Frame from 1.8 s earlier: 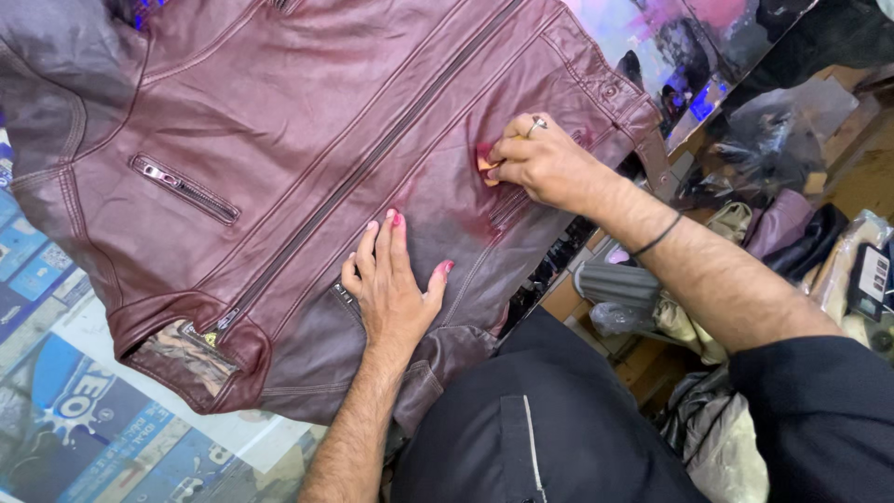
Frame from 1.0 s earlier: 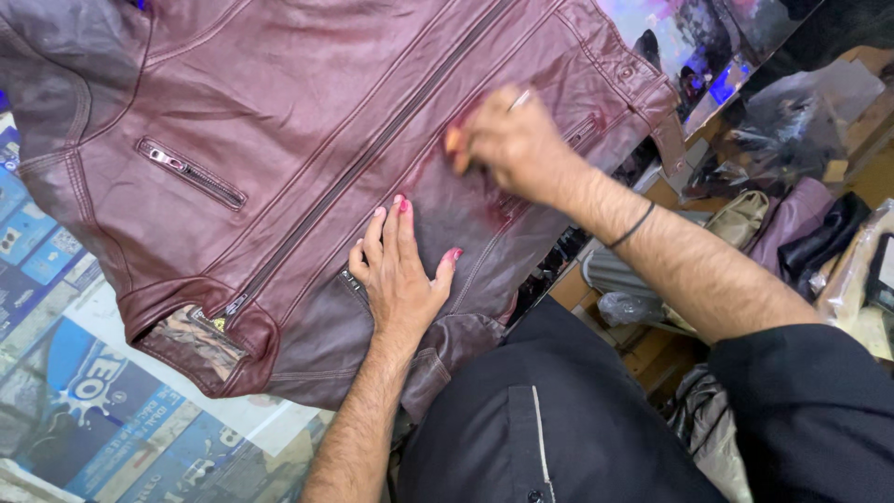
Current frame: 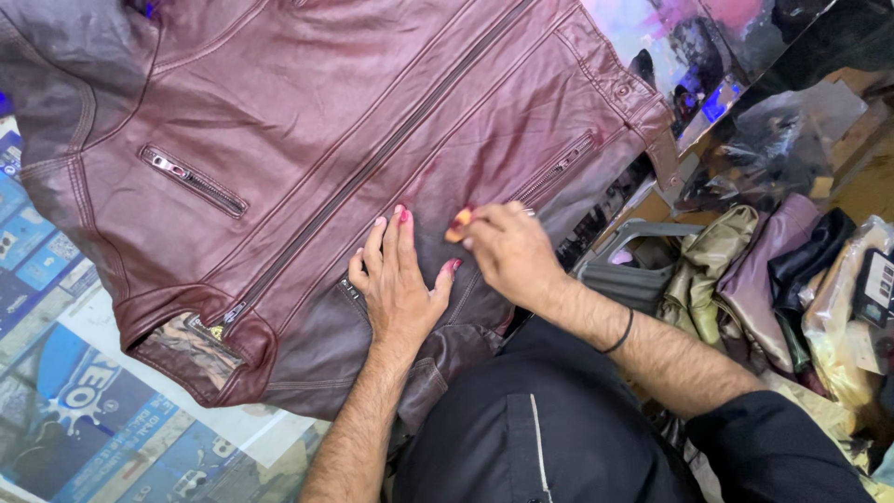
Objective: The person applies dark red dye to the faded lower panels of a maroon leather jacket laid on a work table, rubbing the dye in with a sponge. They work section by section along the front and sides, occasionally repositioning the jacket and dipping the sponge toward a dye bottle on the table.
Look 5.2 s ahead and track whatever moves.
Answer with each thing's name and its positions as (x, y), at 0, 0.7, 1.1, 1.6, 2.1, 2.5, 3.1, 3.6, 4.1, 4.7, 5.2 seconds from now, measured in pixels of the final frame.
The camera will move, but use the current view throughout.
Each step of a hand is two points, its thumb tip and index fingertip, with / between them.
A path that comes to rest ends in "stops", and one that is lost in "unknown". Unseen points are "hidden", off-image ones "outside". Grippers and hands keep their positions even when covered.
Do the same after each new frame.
orange dye-stained sponge: (458, 225) (511, 113) (491, 104) (473, 129) (530, 67) (580, 55) (555, 127) (583, 121) (614, 111) outside outside
left hand: (452, 263)/(403, 212) (456, 262)/(405, 213) (451, 261)/(405, 216) (442, 257)/(392, 220) (436, 259)/(388, 219) (435, 255)/(388, 213) (417, 260)/(373, 218) (481, 273)/(428, 242) (496, 270)/(461, 252) (484, 263)/(489, 244) (499, 230)/(515, 213)
right hand: (481, 235)/(470, 222) (506, 143)/(507, 129) (508, 115)/(494, 106) (469, 157)/(457, 142) (534, 82)/(518, 75) (598, 74)/(574, 71) (585, 133)/(558, 127) (589, 157)/(564, 150) (620, 128)/(620, 104) outside outside

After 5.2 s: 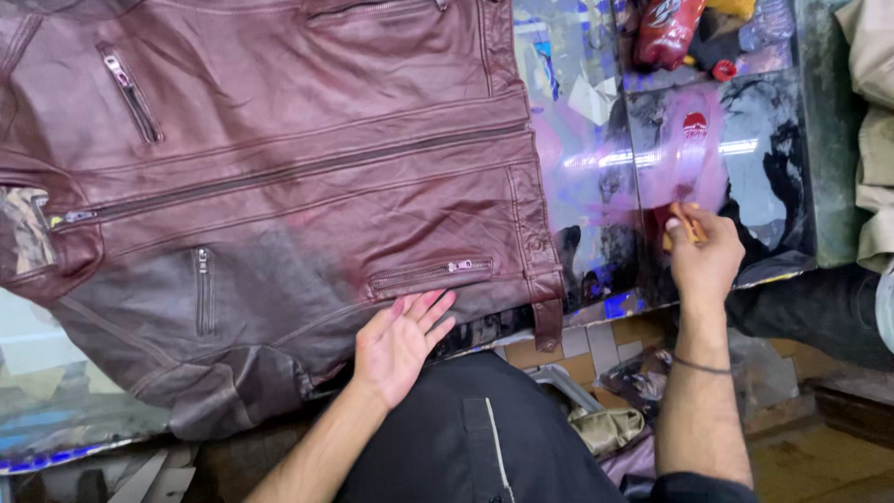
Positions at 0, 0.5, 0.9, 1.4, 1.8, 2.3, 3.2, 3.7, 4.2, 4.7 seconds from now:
orange dye-stained sponge: (676, 224) (543, 270) (523, 271) (493, 284) (526, 277) (501, 281) (435, 292) (486, 289) (429, 308) (483, 294)
left hand: (393, 299)/(418, 294) (425, 290)/(472, 284) (434, 293)/(470, 281) (415, 292)/(471, 284) (395, 289)/(454, 286) (380, 293)/(450, 290) (365, 306)/(443, 296) (370, 307)/(443, 298) (364, 308)/(434, 302) (347, 314)/(413, 303)
right hand: (670, 212)/(686, 196) (533, 287)/(543, 268) (521, 293)/(512, 272) (488, 302)/(485, 283) (505, 290)/(510, 274) (483, 299)/(480, 281) (428, 308)/(427, 287) (467, 300)/(476, 284) (428, 328)/(422, 307) (460, 315)/(462, 296)

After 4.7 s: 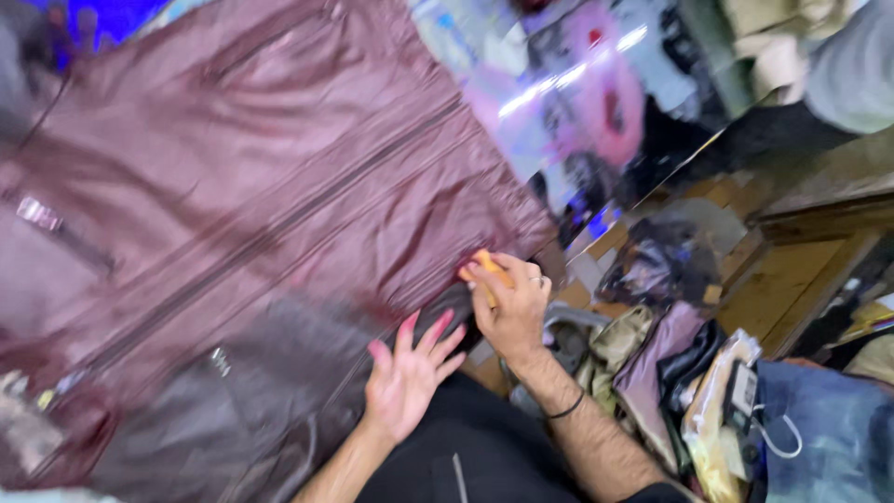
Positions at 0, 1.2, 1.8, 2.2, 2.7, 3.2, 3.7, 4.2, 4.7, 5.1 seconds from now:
orange dye-stained sponge: (481, 268) (600, 51) (617, 126) (576, 160) (464, 286) (454, 285) (416, 306) (354, 302) (401, 287) (389, 313)
left hand: (369, 344)/(421, 305) (428, 368)/(415, 346) (412, 371)/(407, 349) (431, 353)/(415, 336) (293, 342)/(279, 330) (261, 329)/(256, 316) (253, 348)/(248, 334) (241, 357)/(239, 345) stops
right hand: (469, 295)/(464, 278) (594, 55)/(601, 30) (613, 135)/(607, 125) (592, 165)/(598, 137) (494, 284)/(464, 262) (482, 293)/(467, 257) (419, 321)/(429, 291) (369, 321)/(353, 306) (408, 312)/(413, 291) (420, 326)/(399, 325)

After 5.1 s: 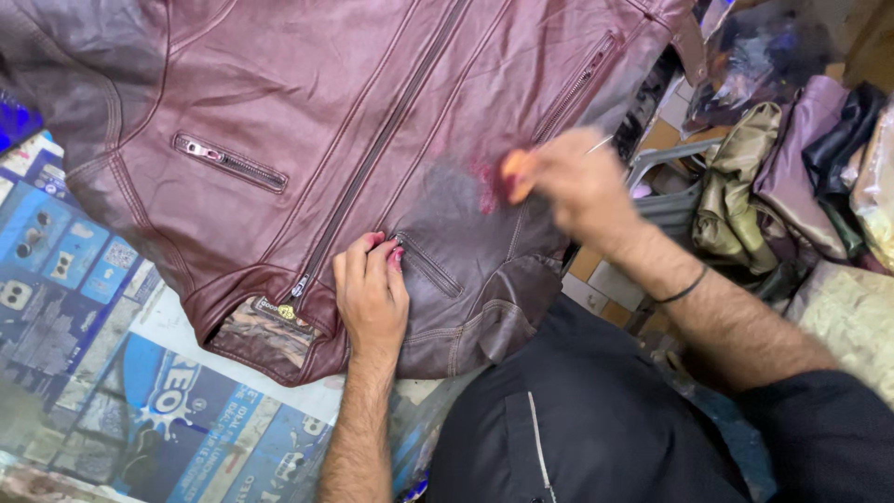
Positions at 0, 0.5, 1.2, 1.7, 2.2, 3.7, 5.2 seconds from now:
orange dye-stained sponge: (515, 173) (528, 142) (494, 157) (487, 208) (558, 72) (438, 183) (515, 31)
left hand: (396, 255)/(392, 241) (394, 255)/(389, 243) (394, 255)/(389, 243) (394, 255)/(389, 244) (396, 254)/(391, 240) (401, 252)/(395, 239) (463, 298)/(422, 273)
right hand: (551, 175)/(531, 180) (532, 160)/(518, 148) (508, 163)/(499, 165) (514, 220)/(500, 205) (545, 103)/(534, 97) (457, 190)/(444, 193) (525, 55)/(507, 32)

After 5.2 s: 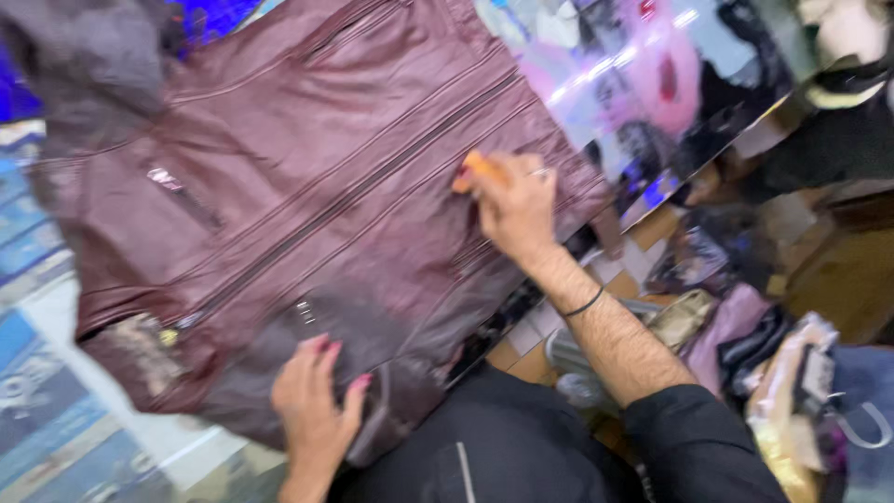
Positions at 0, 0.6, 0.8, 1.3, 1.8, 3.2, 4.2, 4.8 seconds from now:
orange dye-stained sponge: (478, 172) outside (652, 66) (676, 71) (615, 139) (424, 241) (347, 295) (416, 226)
left hand: (365, 380)/(334, 344) (339, 384)/(306, 370) (334, 385)/(303, 372) (346, 376)/(311, 361) (362, 352)/(338, 341) (347, 289)/(335, 286) (328, 302)/(320, 298) (339, 308)/(326, 307)
right hand: (483, 192)/(470, 171) (649, 5)/outside (642, 54)/(653, 54) (683, 67)/(674, 57) (640, 138)/(638, 134) (428, 264)/(422, 246) (373, 295)/(355, 290) (408, 239)/(409, 230)

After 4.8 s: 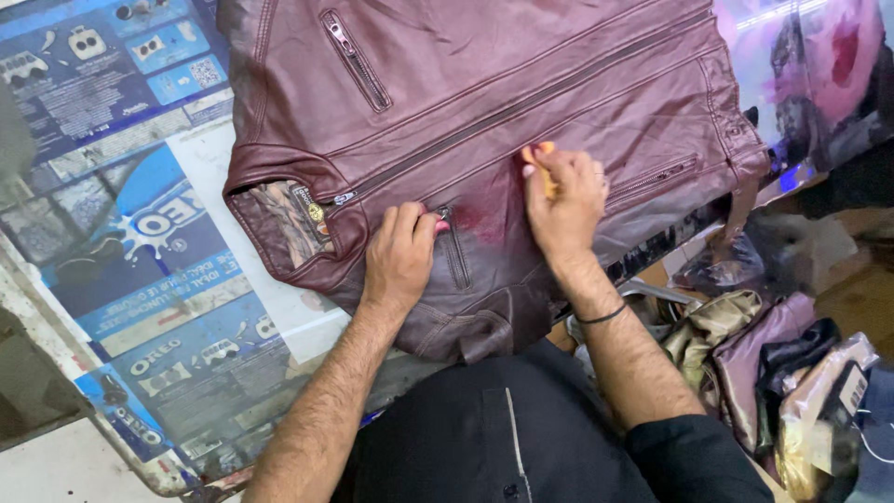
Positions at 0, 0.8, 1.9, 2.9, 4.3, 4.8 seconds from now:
orange dye-stained sponge: (539, 159) (526, 155) (521, 151) (483, 179) (476, 181) (477, 188)
left hand: (446, 226)/(435, 222) (452, 226)/(439, 222) (459, 229)/(447, 219) (460, 233)/(453, 232) (485, 235)/(473, 239) (392, 240)/(348, 226)
right hand: (526, 172)/(532, 161) (527, 162)/(531, 151) (520, 160)/(521, 151) (480, 191)/(482, 181) (477, 184)/(483, 175) (471, 197)/(482, 186)

